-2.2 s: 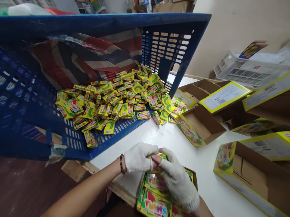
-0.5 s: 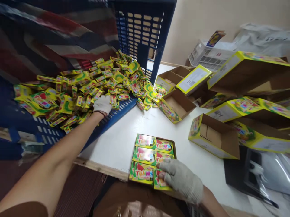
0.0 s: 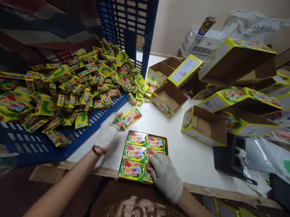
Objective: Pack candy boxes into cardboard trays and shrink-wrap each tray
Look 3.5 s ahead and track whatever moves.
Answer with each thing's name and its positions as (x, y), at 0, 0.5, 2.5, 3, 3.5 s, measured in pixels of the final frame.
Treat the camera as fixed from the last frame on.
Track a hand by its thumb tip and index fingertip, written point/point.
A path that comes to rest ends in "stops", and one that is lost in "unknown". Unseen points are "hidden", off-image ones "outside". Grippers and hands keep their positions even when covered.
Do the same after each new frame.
yellow-green candy box: (130, 117) (161, 143) hidden hidden hidden
left hand: (124, 118)/(121, 113) (145, 127)/(145, 125) (150, 143)/(148, 132) unknown
right hand: (150, 166)/(150, 167) (163, 140)/(157, 135) (254, 146)/(244, 141) (259, 149)/(262, 147) outside

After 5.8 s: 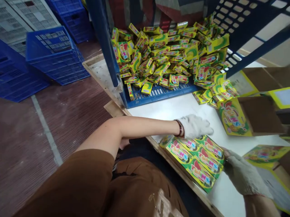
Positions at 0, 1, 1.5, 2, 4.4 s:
cardboard tray filled with candy boxes: (196, 158) (196, 158) (196, 158) (196, 158) (220, 139)
clear plastic wrap sheet: (194, 156) (193, 144) (194, 143) (194, 143) (225, 140)
left hand: (198, 134)/(204, 135) (217, 165)/(223, 159) (215, 163)/(223, 158) (215, 164)/(225, 160) (208, 155)/(213, 159)
right hand: (219, 149)/(212, 143) outside outside outside unknown

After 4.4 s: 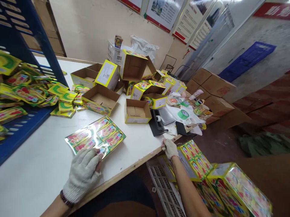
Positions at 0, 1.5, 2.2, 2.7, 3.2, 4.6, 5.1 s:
cardboard tray filled with candy boxes: (96, 139) (100, 140) (102, 138) (106, 135) (106, 134) (104, 134) hidden
clear plastic wrap sheet: (96, 137) (100, 138) (102, 137) (105, 134) (106, 133) (105, 132) hidden
left hand: (100, 158)/(103, 157) (77, 159)/(81, 153) (92, 166)/(98, 164) (100, 160)/(101, 159) (95, 163)/(102, 161) unknown

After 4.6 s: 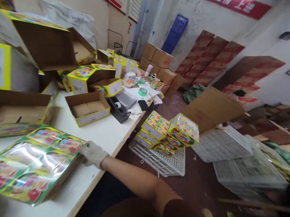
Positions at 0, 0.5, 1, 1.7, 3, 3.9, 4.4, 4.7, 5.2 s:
open yellow cardboard tray: (88, 108) (88, 108) (88, 108) (85, 110) (84, 160) stops

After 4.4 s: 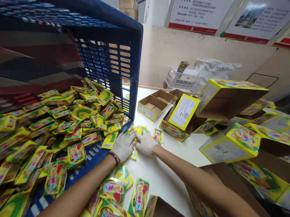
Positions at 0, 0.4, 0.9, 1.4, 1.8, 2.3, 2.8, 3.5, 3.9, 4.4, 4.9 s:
large blue crate of candy boxes: (57, 115) (50, 110) (75, 97) (92, 104) (48, 120) outside outside stops
bunch of yellow-green candy boxes: (111, 199) (111, 199) (111, 199) (111, 199) (111, 199) outside outside outside hidden hidden outside
left hand: (132, 141)/(133, 136) (119, 136)/(123, 131) (112, 131)/(119, 125) (116, 136)/(120, 132) (96, 156)/(99, 148) outside outside unknown
right hand: (135, 142)/(135, 135) (133, 134)/(131, 132) (120, 126)/(125, 118) (143, 151)/(141, 146) (138, 155)/(137, 155) outside/(78, 216) outside outside unknown

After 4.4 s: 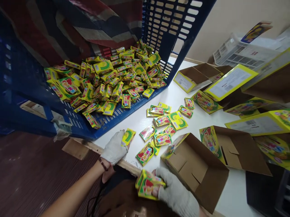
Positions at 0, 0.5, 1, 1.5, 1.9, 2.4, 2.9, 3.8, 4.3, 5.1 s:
open yellow cardboard tray: (196, 171) (196, 171) (196, 171) (196, 171) (196, 171) (189, 167) (188, 170) stops
bunch of yellow-green candy boxes: (149, 185) (154, 175) (142, 162) (136, 155) (157, 160) (178, 174) (181, 163) (176, 159) (172, 162) (183, 170)
yellow-green candy box: (148, 133) (148, 133) (148, 131) (136, 144) hidden hidden hidden hidden hidden hidden
small handful of yellow-green candy boxes: (164, 137) (164, 137) (164, 137) (164, 137) (164, 137) (164, 137) (164, 137) (164, 137) (163, 139) (160, 144)
left hand: (128, 144)/(125, 131) (143, 155)/(143, 150) (148, 136)/(144, 135) (135, 136)/(137, 136) (135, 132)/(141, 129) (167, 166)/(166, 154) (165, 165)/(166, 154) (186, 203)/(183, 182) (160, 144)/(159, 133) (157, 152)/(162, 136)
right hand: (150, 191)/(150, 181) (157, 183)/(156, 164) (143, 168)/(141, 154) (135, 167)/(141, 142) (157, 173)/(158, 143) (176, 175)/(177, 173) (186, 156)/(186, 155) (179, 148)/(176, 146) (179, 174)/(180, 177) (183, 158)/(177, 155)

